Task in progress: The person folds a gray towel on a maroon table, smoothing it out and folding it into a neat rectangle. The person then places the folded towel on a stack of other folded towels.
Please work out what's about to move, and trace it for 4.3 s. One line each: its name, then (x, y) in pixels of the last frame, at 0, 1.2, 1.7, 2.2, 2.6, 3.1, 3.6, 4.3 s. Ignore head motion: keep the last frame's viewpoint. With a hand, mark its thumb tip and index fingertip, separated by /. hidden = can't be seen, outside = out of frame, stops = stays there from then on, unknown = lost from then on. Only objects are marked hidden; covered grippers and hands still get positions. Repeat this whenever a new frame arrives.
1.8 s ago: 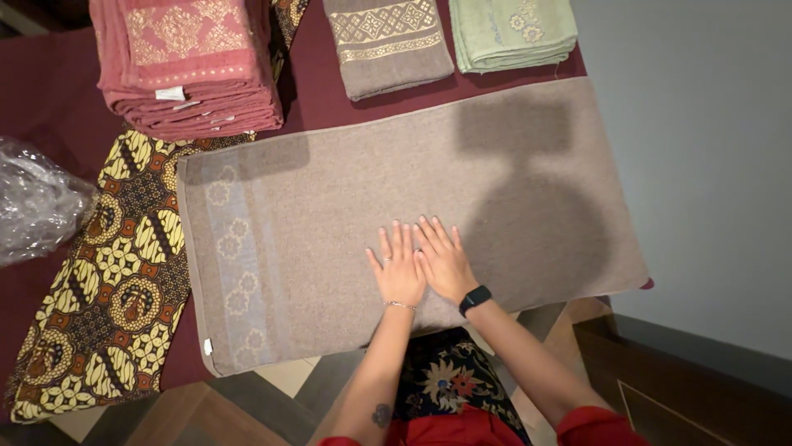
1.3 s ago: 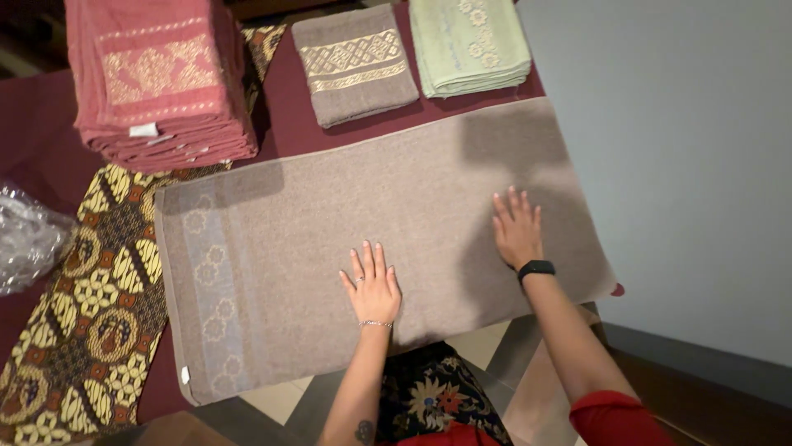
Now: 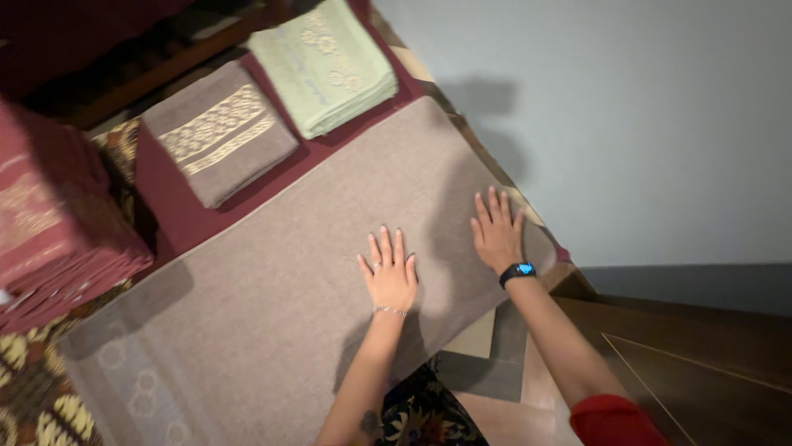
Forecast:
gray towel with blue floral band: (316, 297) (316, 297) (316, 297) (316, 297) (316, 297) (306, 312) (325, 323) (289, 311)
left hand: (412, 257)/(397, 230) (330, 333)/(303, 296) (313, 417)/(300, 373) (268, 357)/(233, 334) (370, 234)/(354, 197) (398, 157)/(380, 153) (373, 149)/(373, 149) (328, 149)/(338, 139)
right hand: (473, 220)/(479, 193) (327, 320)/(299, 293) (383, 318)/(361, 294) (439, 226)/(439, 200) (449, 217)/(454, 192) (463, 227)/(461, 232) (478, 265)/(480, 266) (413, 284)/(423, 274)

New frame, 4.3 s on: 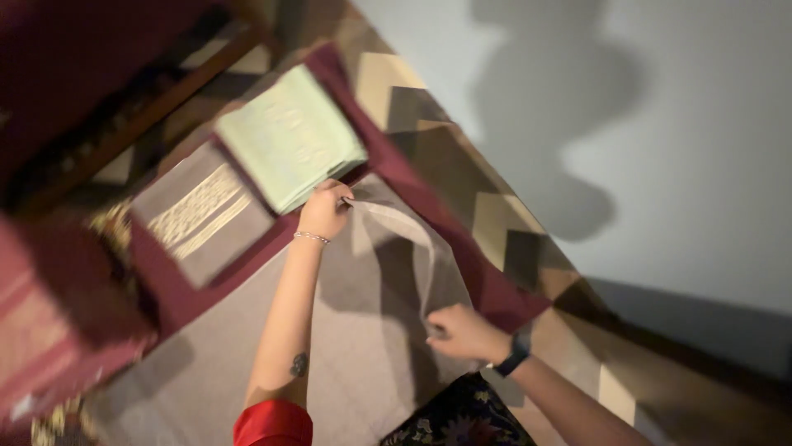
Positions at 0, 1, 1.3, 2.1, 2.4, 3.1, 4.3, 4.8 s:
gray towel with blue floral band: (316, 365) (296, 366) (267, 387) (251, 415) (255, 418) (257, 415) outside outside
left hand: (343, 207)/(352, 197) (373, 358)/(367, 360) (363, 385)/(362, 389) outside outside outside outside outside
right hand: (429, 341)/(439, 329) (312, 222)/(312, 223) (274, 245)/(267, 251) (121, 391)/(123, 394) (124, 395)/(126, 398) (142, 379)/(141, 381) (203, 315)/(199, 312) (386, 265)/(374, 276)

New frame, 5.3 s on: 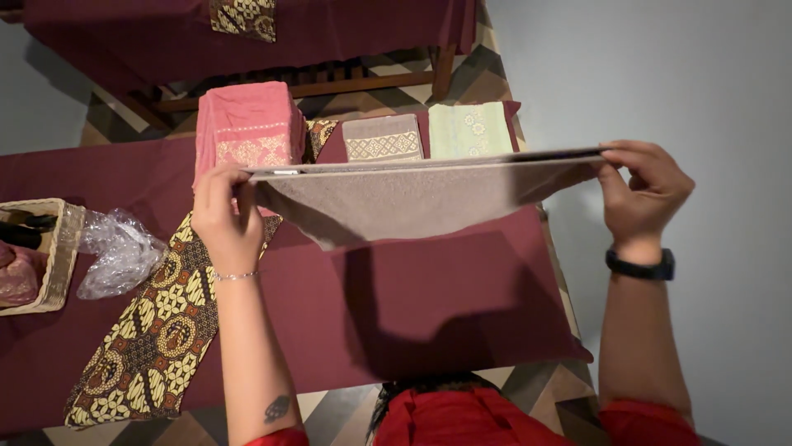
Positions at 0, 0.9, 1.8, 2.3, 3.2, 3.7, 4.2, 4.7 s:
gray towel with blue floral band: (415, 201) (424, 246) (417, 245) (411, 255) (409, 244) (402, 186) (412, 244) (419, 261)
left hand: (246, 180)/(243, 176) (247, 244)/(249, 232) (337, 201)/(332, 191) (341, 278)/(323, 278) (332, 287)/(329, 295) (271, 253)/(259, 251) (344, 309)/(336, 316) (338, 343)/(329, 342)
right hand: (604, 153)/(605, 156) (658, 248)/(652, 245) (483, 181)/(483, 180) (476, 248)/(494, 238) (492, 259)/(488, 256) (537, 200)/(537, 200) (490, 281)/(495, 286) (504, 322)/(506, 317)

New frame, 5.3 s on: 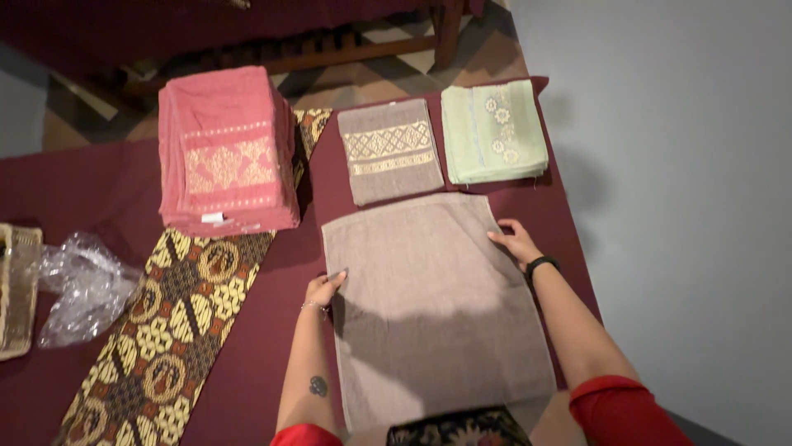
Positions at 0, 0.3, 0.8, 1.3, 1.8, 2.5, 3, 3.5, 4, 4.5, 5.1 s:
gray towel with blue floral band: (436, 310) (431, 302) (436, 291) stops
left hand: (346, 275)/(340, 281) (328, 241)/(320, 236) (384, 244)/(370, 219) (402, 243)/(393, 221) (409, 243)/(400, 220) (414, 266)/(405, 245) (411, 274)/(403, 253) (449, 309)/(440, 285) (412, 329)/(394, 310) (420, 345)/(409, 322) (451, 355)/(446, 330)
right hand: (491, 236)/(498, 225) (496, 210)/(492, 196) (452, 219)/(447, 195) (441, 223)/(445, 197) (440, 227)/(447, 201) (413, 260)/(417, 232) (492, 260)/(500, 234) (459, 309)/(463, 280) (491, 310)/(501, 282) (506, 320)/(514, 292) (469, 346)/(470, 319)

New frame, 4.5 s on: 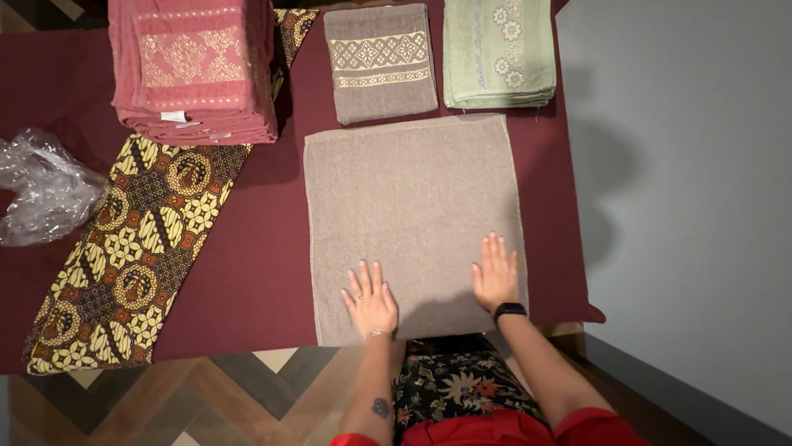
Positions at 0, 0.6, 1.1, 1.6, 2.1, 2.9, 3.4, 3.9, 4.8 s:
left hand: (385, 286)/(375, 263) (416, 298)/(413, 273) (405, 246)/(394, 223) (366, 174)/(353, 151) (343, 163)/(328, 143) (340, 164)/(333, 140) (376, 163)/(370, 138) stops
right hand: (476, 266)/(488, 238) (436, 290)/(439, 263) (419, 248)/(422, 221) (390, 177)/(392, 151) (422, 148)/(431, 120) (458, 151)/(467, 124) (385, 173)/(387, 147) (458, 143)/(471, 115) (457, 169)/(470, 141)

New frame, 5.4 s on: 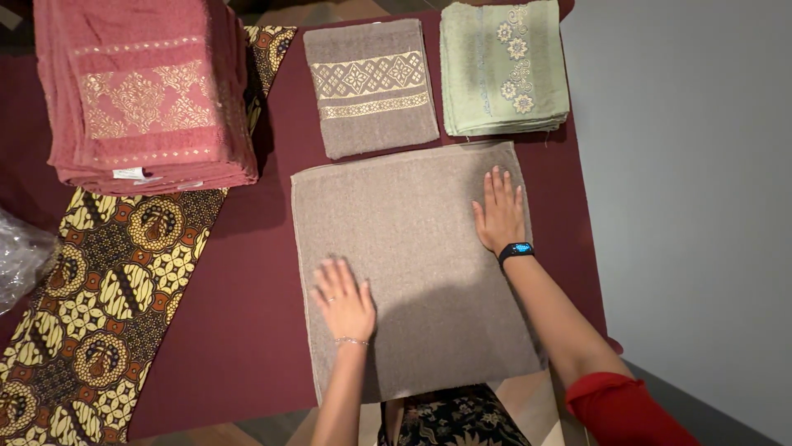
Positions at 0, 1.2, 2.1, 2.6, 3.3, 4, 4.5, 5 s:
gray towel with blue floral band: (415, 270) (415, 270) (411, 255) (406, 220) stops
left hand: (363, 281)/(336, 259) (350, 393)/(353, 346) (292, 282)/(287, 275) (280, 184)/(277, 181) (392, 206)/(381, 174) (390, 203)/(381, 174) (334, 200)/(330, 172) (390, 241)/(378, 215)
right hand: (475, 203)/(489, 174) (512, 332)/(497, 301) (529, 260)/(527, 249) (503, 147)/(507, 144) (377, 220)/(374, 192) (460, 174)/(475, 145) (418, 207)/(427, 176) (394, 236)/(398, 203)

